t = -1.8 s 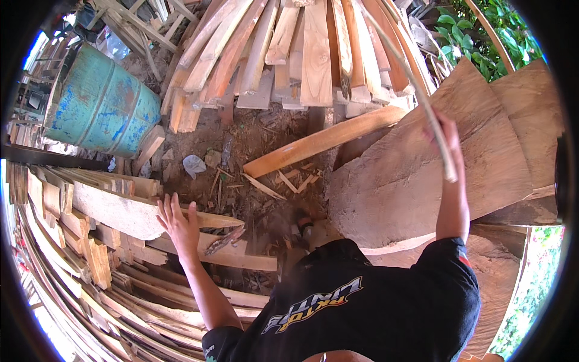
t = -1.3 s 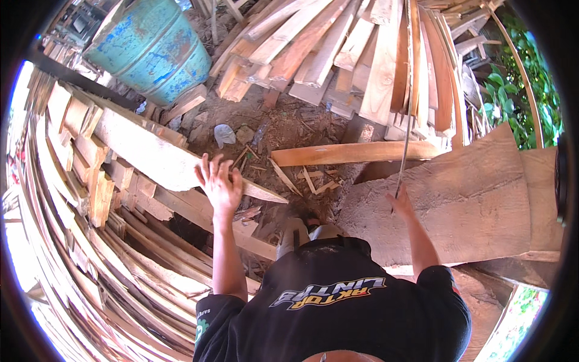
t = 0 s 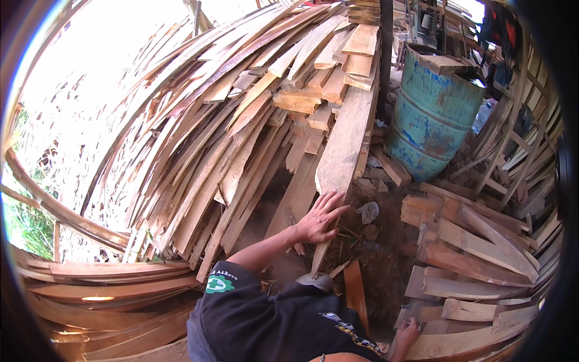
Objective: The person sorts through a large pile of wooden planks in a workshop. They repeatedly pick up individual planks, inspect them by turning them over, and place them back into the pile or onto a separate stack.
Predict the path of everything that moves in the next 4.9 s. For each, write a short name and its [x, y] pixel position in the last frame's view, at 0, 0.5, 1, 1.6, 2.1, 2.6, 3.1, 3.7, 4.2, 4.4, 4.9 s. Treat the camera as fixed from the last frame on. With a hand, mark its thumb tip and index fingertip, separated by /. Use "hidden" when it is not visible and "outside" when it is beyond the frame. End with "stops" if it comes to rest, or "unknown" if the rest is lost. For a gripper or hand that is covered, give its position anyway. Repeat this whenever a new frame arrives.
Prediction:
left hand: [336, 231]/[348, 206] [338, 232]/[349, 206] [335, 238]/[347, 212] [316, 238]/[321, 216] [327, 192]/[333, 179] [402, 150]/[397, 148] [427, 131]/[427, 126] [467, 137]/[474, 131] [505, 128]/[510, 123] stops
right hand: [404, 325]/[410, 321] [408, 317]/[411, 313] [415, 299]/[419, 293] [452, 260]/[463, 259] [456, 264]/[464, 270] [441, 284]/[452, 286] [450, 264]/[461, 271] [453, 262]/[462, 269] [495, 246]/[498, 267] [497, 253]/[493, 275] [490, 250]/[495, 270]

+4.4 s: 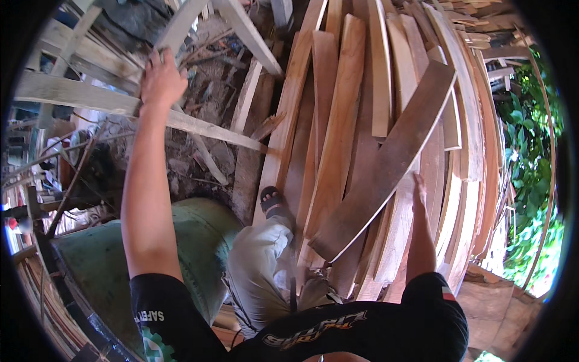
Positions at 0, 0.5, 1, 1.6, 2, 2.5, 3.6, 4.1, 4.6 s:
left hand: [178, 72]/[163, 48] [175, 72]/[153, 48] [181, 83]/[155, 53] [167, 112]/[141, 76] [158, 132]/[137, 104] [249, 29]/[242, 34] unknown
right hand: [405, 172]/[419, 171] [393, 181]/[418, 172] [385, 184]/[408, 181] [375, 186]/[401, 186] [402, 161]/[421, 165] [464, 126]/[468, 130] [492, 135]/[494, 142] [455, 64]/[458, 72] [499, 66]/[502, 74]

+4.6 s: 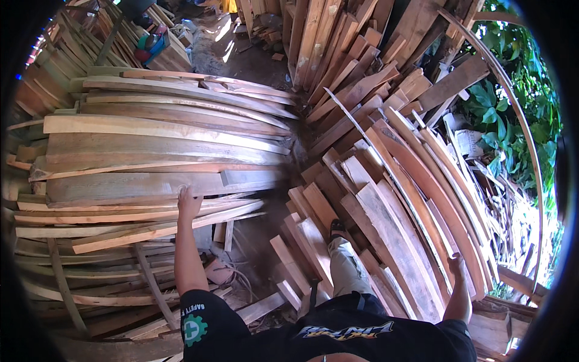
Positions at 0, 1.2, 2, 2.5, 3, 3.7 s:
left hand: [201, 198]/[190, 187] [184, 170]/[177, 154] unknown
right hand: [449, 257]/[454, 254] [365, 195]/[382, 193] [365, 195]/[379, 194] [376, 195]/[384, 199] [379, 198]/[387, 201] [375, 193]/[379, 195]

